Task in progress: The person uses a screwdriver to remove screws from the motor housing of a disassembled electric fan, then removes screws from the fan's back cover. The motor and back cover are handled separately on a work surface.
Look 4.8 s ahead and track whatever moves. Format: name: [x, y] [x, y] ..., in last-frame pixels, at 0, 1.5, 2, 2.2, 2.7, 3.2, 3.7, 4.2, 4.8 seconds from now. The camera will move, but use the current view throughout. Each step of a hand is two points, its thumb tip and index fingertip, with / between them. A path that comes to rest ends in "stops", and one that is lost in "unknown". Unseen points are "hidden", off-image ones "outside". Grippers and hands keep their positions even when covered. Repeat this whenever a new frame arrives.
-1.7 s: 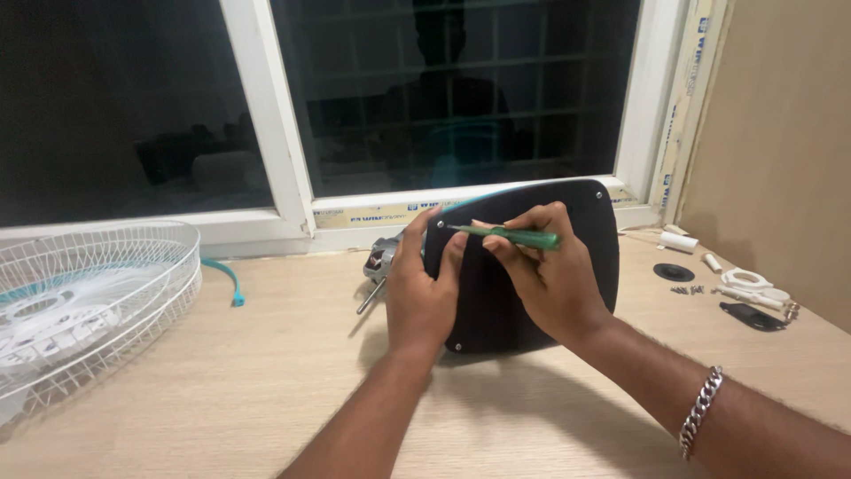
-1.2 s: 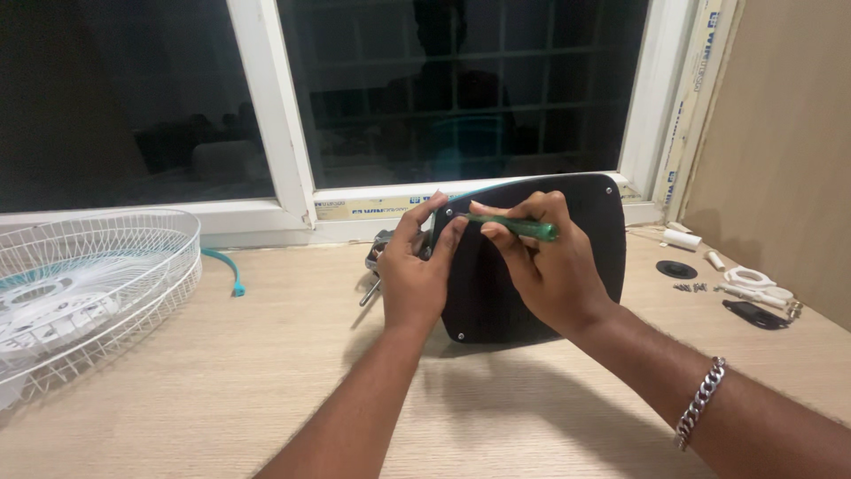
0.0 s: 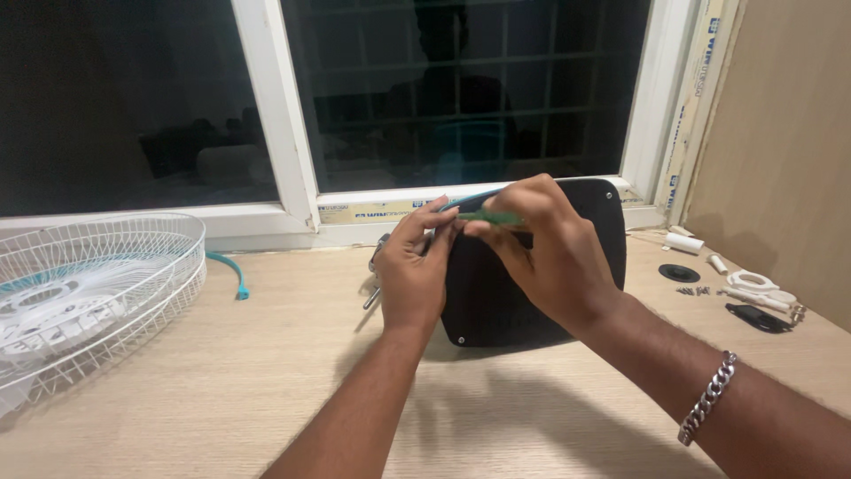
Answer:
green-handled screwdriver: [489, 217] hidden [460, 225] [460, 230] [461, 241] [491, 228] [502, 205] [531, 233] [629, 216]
small silver screw: hidden hidden [444, 216] hidden hidden hidden [462, 223] hidden hidden
left hand: [453, 224]/[457, 212] [447, 233]/[439, 207] [446, 229]/[441, 201] [446, 228]/[444, 202] [448, 226]/[446, 207] [448, 220]/[433, 220] [456, 231]/[455, 225] [494, 250]/[464, 218] [467, 228]/[418, 224]
right hand: [473, 234]/[498, 202] [470, 250]/[457, 239] [462, 271]/[456, 248] [462, 256]/[454, 238] [456, 258]/[452, 230] [466, 241]/[480, 243] [479, 212]/[468, 222] [501, 245]/[493, 240] [590, 231]/[585, 229]

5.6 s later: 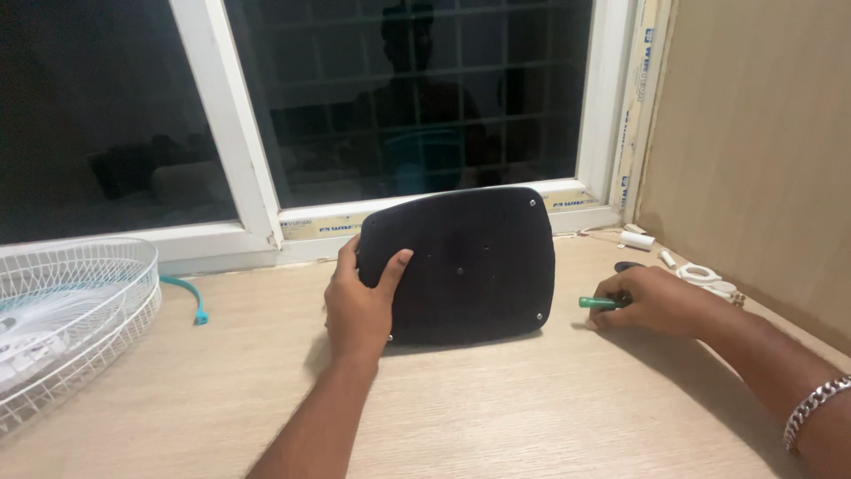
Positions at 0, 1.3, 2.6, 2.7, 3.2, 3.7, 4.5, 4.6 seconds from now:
green-handled screwdriver: [602, 303] [604, 180] [594, 217] [594, 217] [593, 218] [575, 210] [584, 203] [583, 203]
small silver screw: [532, 202] [532, 202] [546, 207] stops
left hand: [412, 256]/[365, 244] [533, 238]/[534, 196] [545, 222]/[531, 193] [545, 223]/[532, 194] [541, 219]/[532, 206] stops
right hand: [588, 327]/[595, 317] [601, 179]/[592, 177] [574, 221]/[582, 208] [574, 221]/[583, 208] [567, 227]/[578, 208] [568, 219]/[570, 184] [569, 215]/[576, 169] [569, 214]/[572, 170]

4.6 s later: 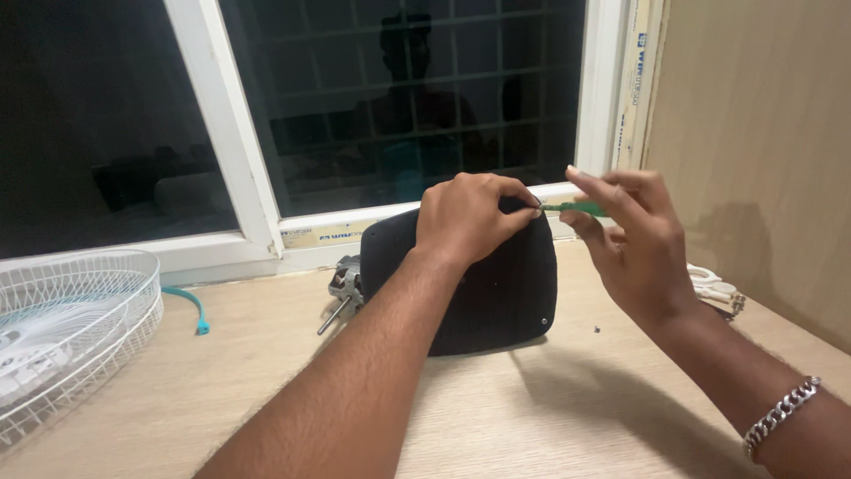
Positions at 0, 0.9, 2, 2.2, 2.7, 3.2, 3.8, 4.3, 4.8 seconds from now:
green-handled screwdriver: [578, 208] [561, 206] hidden hidden [581, 208] [577, 214] [567, 211] stops
right hand: [565, 219]/[567, 176] [568, 217]/[564, 198] [552, 232]/[538, 197] [545, 244]/[544, 204] [581, 215]/[578, 179] [569, 225]/[576, 190] [564, 220]/[571, 195] [560, 227]/[564, 207] [560, 218]/[568, 197]

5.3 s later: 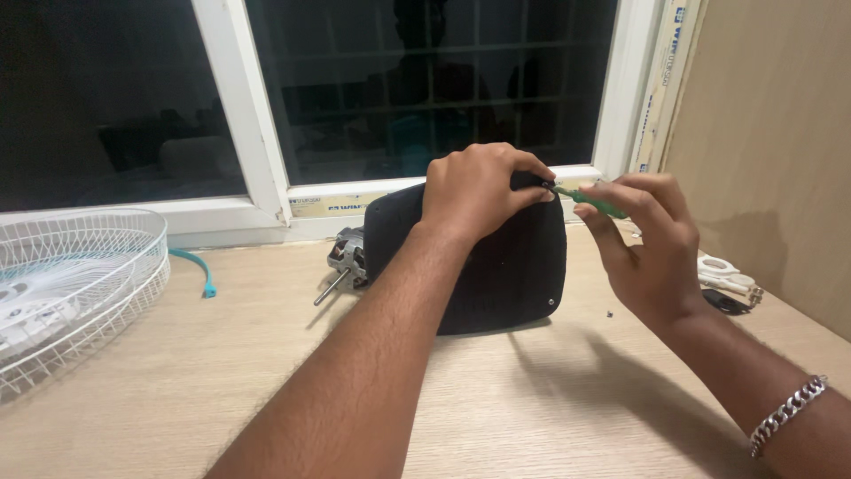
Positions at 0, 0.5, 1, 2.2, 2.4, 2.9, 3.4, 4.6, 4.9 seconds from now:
green-handled screwdriver: [590, 201] [593, 188] [573, 198] [611, 207] [619, 207] [618, 214] [639, 218] [639, 285] [634, 285]
small silver screw: [549, 186] [551, 185] [551, 187] hidden hidden hidden [591, 174] [616, 308] [614, 309]
left hand: [550, 207]/[539, 179] [548, 202]/[541, 179] [543, 199]/[542, 184] [554, 199]/[563, 192] [556, 200]/[553, 188] [570, 195]/[546, 185] [588, 182]/[571, 172] [441, 216]/[408, 185] [428, 234]/[371, 223]
right hand: [578, 207]/[587, 185] [586, 199]/[594, 159] [561, 209]/[567, 184] [586, 203]/[588, 215] [590, 203]/[595, 223] [585, 212]/[584, 237] [609, 187]/[595, 209] [624, 302]/[616, 303] [623, 305]/[615, 305]

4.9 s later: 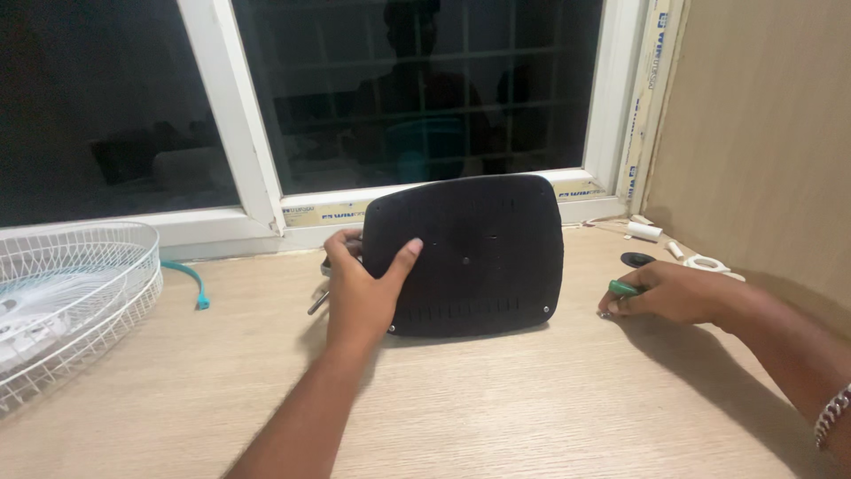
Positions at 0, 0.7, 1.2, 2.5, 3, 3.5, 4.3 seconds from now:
green-handled screwdriver: [625, 289] [626, 287] [665, 240] [639, 278] [629, 301] [665, 286] [652, 259]
small silver screw: [606, 313] [608, 315] [610, 317] [610, 317] [625, 314] [641, 310] [635, 306]
left hand: [416, 245]/[360, 235] [416, 269]/[388, 271] [417, 271]/[402, 271] [420, 275]/[402, 278] [420, 275]/[399, 281] [421, 275]/[399, 281] [413, 266]/[400, 272]
right hand: [614, 309]/[607, 309] [611, 307]/[606, 309] [636, 245]/[643, 263] [615, 300]/[604, 292] [611, 323]/[606, 319] [655, 307]/[655, 304] [632, 271]/[624, 269]

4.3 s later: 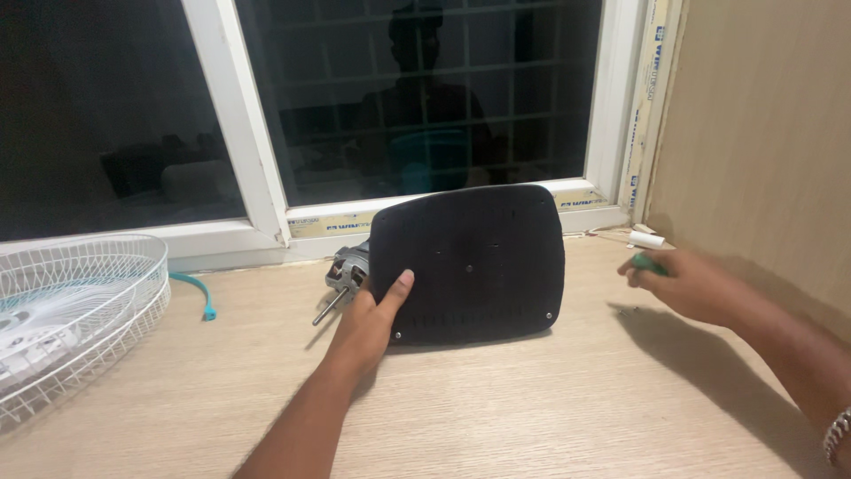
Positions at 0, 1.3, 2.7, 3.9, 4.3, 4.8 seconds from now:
green-handled screwdriver: [650, 265] [487, 246] [482, 249] [436, 274] [442, 252] [440, 264]
black fan base with attached motor: [468, 266] [447, 191] [452, 196] [445, 196] stops
small silver screw: [398, 335] [444, 283] [443, 288] [436, 290] stops
left hand: [413, 274]/[400, 280] [420, 255]/[426, 249] [422, 258]/[426, 252] [411, 258]/[422, 250] stops
right hand: [630, 277]/[622, 275] [489, 240]/[490, 233] [471, 251]/[479, 240] [436, 268]/[410, 239] [431, 275]/[417, 245] [433, 286]/[421, 261]

